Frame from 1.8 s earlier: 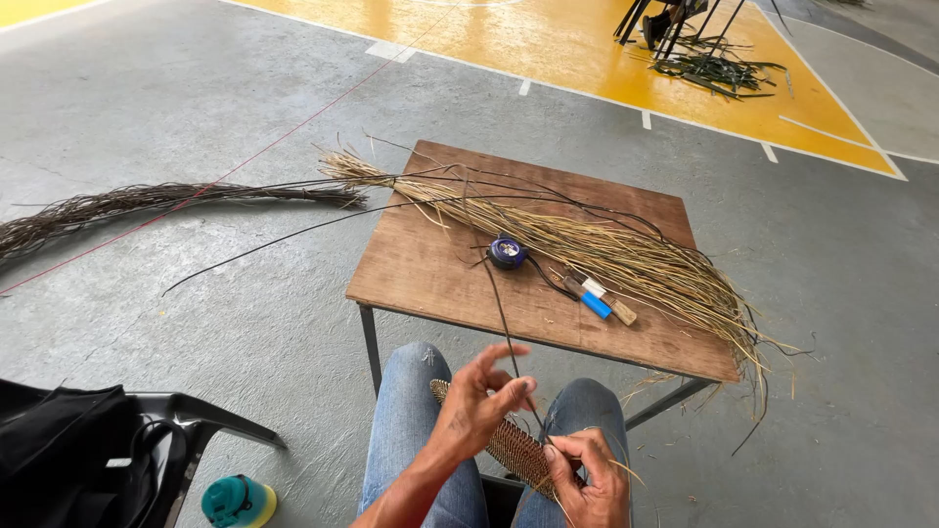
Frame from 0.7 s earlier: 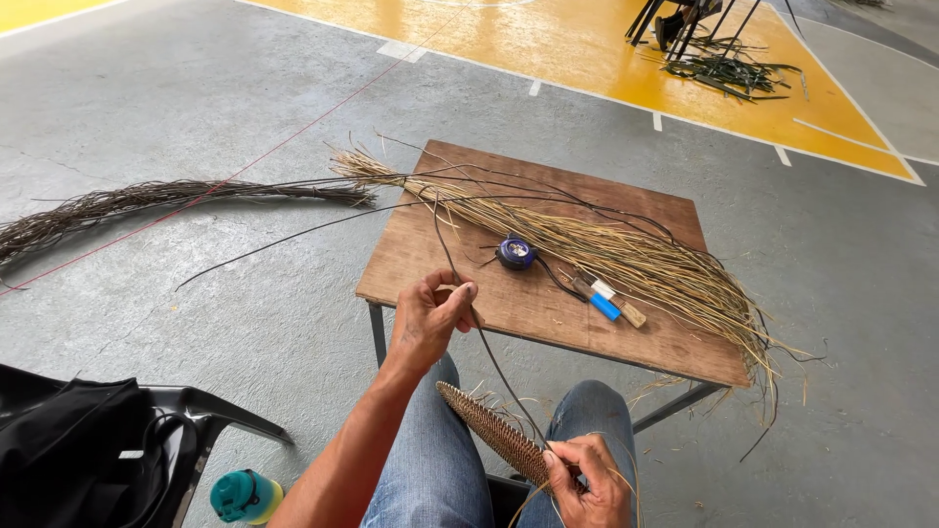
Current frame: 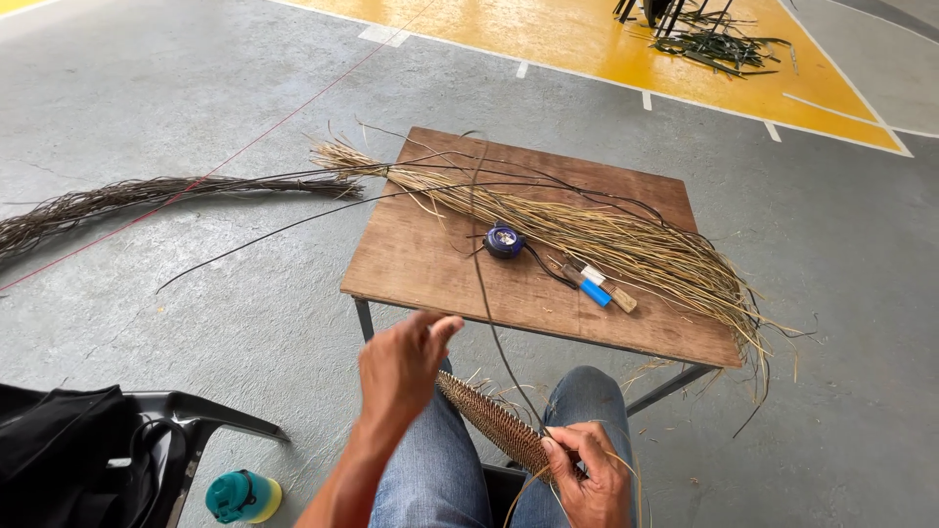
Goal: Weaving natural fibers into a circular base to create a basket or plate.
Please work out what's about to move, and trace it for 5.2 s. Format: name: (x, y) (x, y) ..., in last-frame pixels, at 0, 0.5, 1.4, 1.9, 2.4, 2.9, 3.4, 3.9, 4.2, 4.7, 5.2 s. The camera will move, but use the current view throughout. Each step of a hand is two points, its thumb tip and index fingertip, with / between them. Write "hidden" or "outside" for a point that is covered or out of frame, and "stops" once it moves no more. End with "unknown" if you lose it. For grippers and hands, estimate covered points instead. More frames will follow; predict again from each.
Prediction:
oval woven basket base: (502, 428) (514, 446) (512, 435) (507, 439) (515, 441) (521, 440) (521, 443) (520, 445) (520, 445) (516, 436) (514, 435)
dark vine strand: (487, 311) (406, 307) (399, 346) (398, 322) (435, 316) (435, 322) (428, 330) (432, 327) (435, 336) (432, 325) (422, 328)
pale fiber weaving strip: (622, 462) (614, 462) (668, 508) (636, 469) (648, 451) (690, 460) (692, 473) (706, 453) (704, 419) (649, 342) (647, 484)
left hand: (454, 328)/(442, 329) (522, 444)/(522, 437) (526, 470)/(531, 459) (516, 455)/(532, 445) (540, 436)/(551, 427) (580, 423)/(575, 412) (584, 433)/(579, 427) (583, 443)/(574, 437) (573, 438)/(569, 430) (577, 421)/(597, 410) (573, 416)/(599, 404)
right hand: (546, 442)/(550, 432) (591, 485)/(591, 466) (564, 475)/(571, 470) (568, 484)/(561, 464) (577, 481)/(567, 459) (604, 437)/(611, 429) (602, 445)/(596, 438) (620, 440)/(623, 439) (607, 417)/(606, 418) (591, 437)/(603, 425) (699, 488)/(729, 448)

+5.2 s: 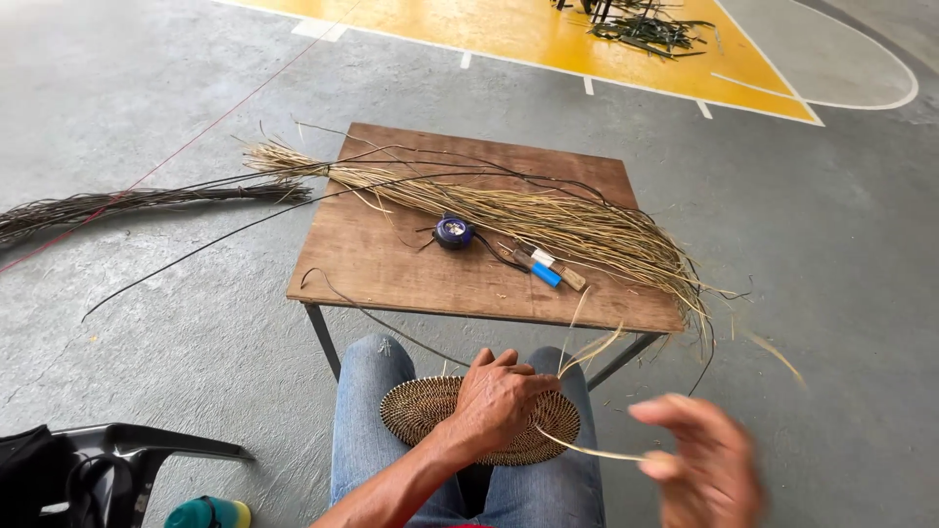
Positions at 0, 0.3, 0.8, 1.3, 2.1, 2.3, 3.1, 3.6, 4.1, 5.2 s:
pale fiber weaving strip: (605, 453) (652, 428) (552, 413) (581, 360) (635, 404) (613, 331) (602, 323) (617, 335) (618, 384) (592, 452)
left hand: (536, 397)/(560, 384) (540, 403)/(557, 384) (538, 401)/(557, 386) (540, 395)/(555, 378) (540, 391)/(537, 388) (545, 392)/(535, 391) (530, 393)/(554, 373) (536, 376)/(526, 380) (538, 377)/(527, 382) (541, 407)/(530, 402)
right hand: (651, 451)/(676, 411) (543, 414)/(554, 396) (566, 425)/(570, 397) (556, 417)/(559, 410) (554, 416)/(559, 397) (567, 393)/(571, 388) (542, 398)/(553, 390) (547, 398)/(555, 388) (540, 424)/(553, 410) (566, 380)/(565, 364)

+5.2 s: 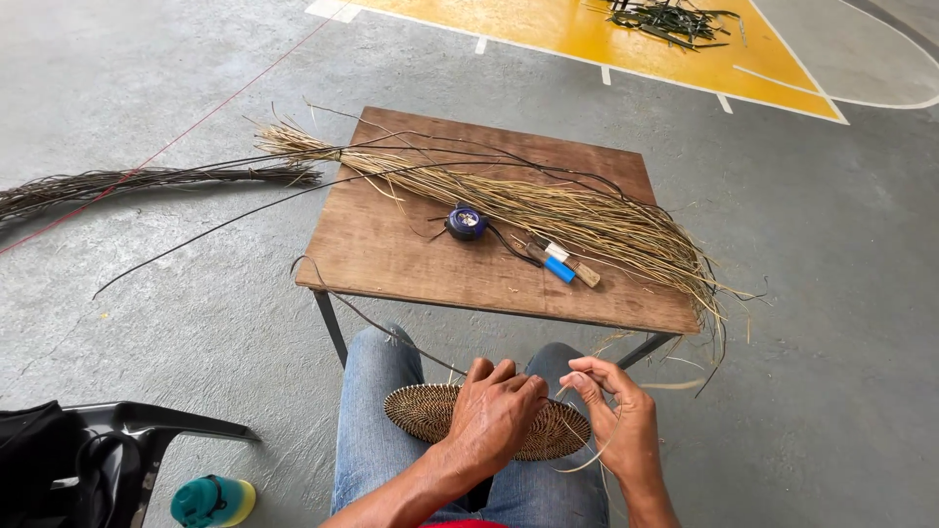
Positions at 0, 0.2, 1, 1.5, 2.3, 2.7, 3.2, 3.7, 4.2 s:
dark vine strand: (376, 326) (374, 326) (392, 302) (383, 314) (385, 298) stops
pale fiber weaving strip: (599, 452) (594, 456) (573, 457) (588, 418) (577, 399) (579, 391) (615, 381) (634, 429) (468, 474)
left hand: (547, 405)/(536, 400) (548, 407)/(539, 401) (550, 386)/(545, 381) (546, 388)/(543, 383) (540, 394)/(562, 382) (541, 384)/(556, 372) (543, 393)/(557, 370) (538, 382)/(557, 367) (540, 378)/(556, 366)
right hand: (573, 378)/(572, 362) (573, 381)/(574, 368) (578, 471)/(582, 466) (558, 412)/(567, 395) (560, 347)/(564, 349) (543, 395)/(556, 379) (514, 445)/(532, 402) (513, 480)/(504, 437) (507, 493)/(506, 456)

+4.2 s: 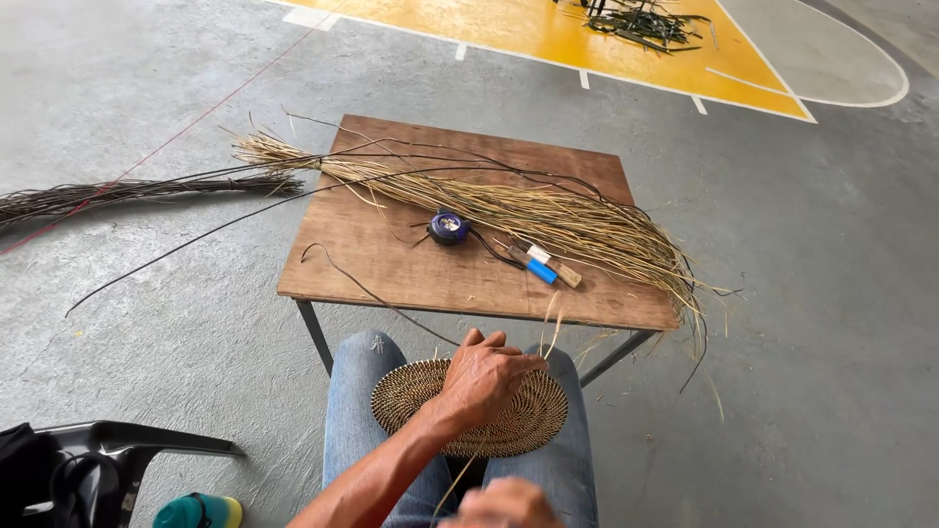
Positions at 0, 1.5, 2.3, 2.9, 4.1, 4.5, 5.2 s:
dark vine strand: (376, 299) (382, 300) (384, 305) (369, 324) (376, 327) (375, 325) (370, 310)
pale fiber weaving strip: (458, 478) (666, 332) (580, 461) (653, 301) (659, 382) (552, 294) (515, 441)
left hand: (528, 380)/(544, 368) (532, 389)/(546, 375) (536, 393)/(547, 376) (528, 390)/(529, 379) (531, 404)/(524, 409) (519, 411)/(549, 388) (522, 384)/(541, 374)
right hand: (496, 496)/(495, 459) (529, 422)/(550, 395) (535, 409)/(539, 397) (604, 337)/(597, 334) (550, 377)/(553, 384) (544, 358)/(543, 363) (474, 479)/(472, 471)

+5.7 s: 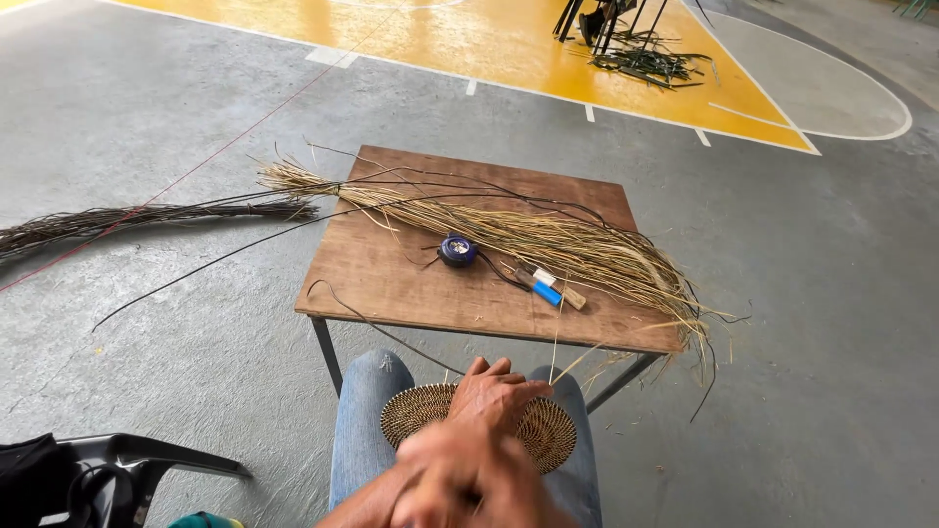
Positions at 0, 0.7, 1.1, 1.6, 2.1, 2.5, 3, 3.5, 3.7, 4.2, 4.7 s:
dark vine strand: (376, 327) (372, 354) (370, 351) (372, 352) (372, 351) (371, 351) (377, 335) (379, 325) stops
pale fiber weaving strip: (587, 355) (582, 439) (584, 440) (572, 418) (573, 405) (572, 395) (621, 455) (577, 388) (569, 377) (581, 391) (573, 445)
left hand: (524, 404)/(543, 392) (520, 419)/(534, 397) (520, 417)/(536, 396) (523, 416)/(532, 398) (523, 413)/(528, 403) (522, 413)/(530, 401) (532, 410)/(523, 408) (525, 409)/(549, 399) stops
right hand: (434, 436)/(426, 416) (559, 380)/(559, 374) (562, 379)/(561, 373) (546, 392)/(545, 386) (543, 396)/(544, 379) (572, 398)/(586, 370) (557, 402)/(561, 399) (555, 389)/(557, 388) (546, 416)/(554, 404) (497, 488)/(502, 465) (496, 513)/(494, 464)

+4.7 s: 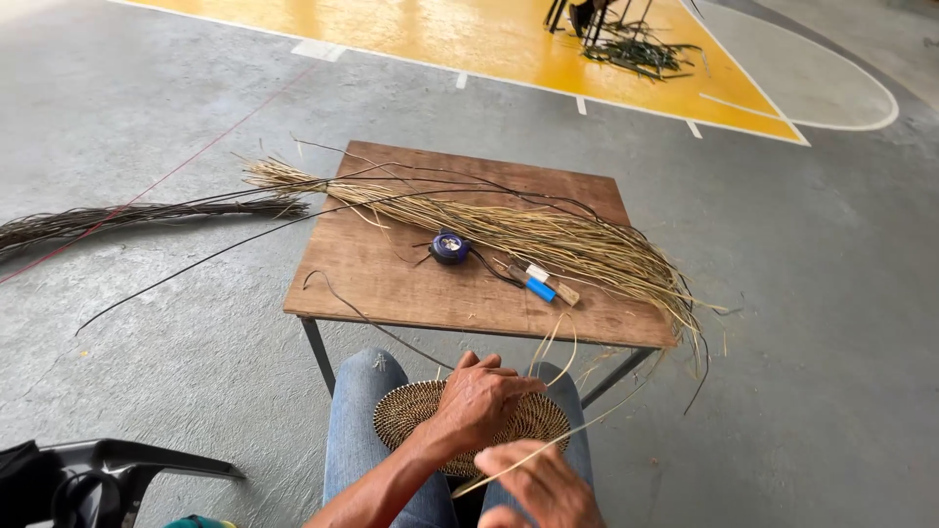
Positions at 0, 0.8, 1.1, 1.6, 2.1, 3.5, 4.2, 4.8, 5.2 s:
dark vine strand: (370, 321) (372, 318) (375, 328) (374, 320) (368, 325) (361, 334) (359, 351) stops
pale fiber weaving strip: (565, 436) (552, 317) (400, 446) (714, 371) (633, 401) (504, 435) (559, 399) (547, 406) (539, 389)
left hand: (519, 395)/(539, 384) (524, 392)/(540, 383) (525, 386)/(540, 374) (524, 391)/(517, 385) (524, 398)/(521, 393) (514, 393)/(528, 379) (510, 408)/(522, 380) (514, 406)/(510, 401) (512, 411)/(510, 402)
right hand: (489, 506)/(487, 457) (508, 455)/(511, 423) (490, 478)/(488, 472) (521, 413)/(531, 392) (541, 360)/(543, 366) (435, 479)/(432, 465) (538, 377)/(532, 379) (535, 386)/(529, 390) (530, 393)/(520, 398)

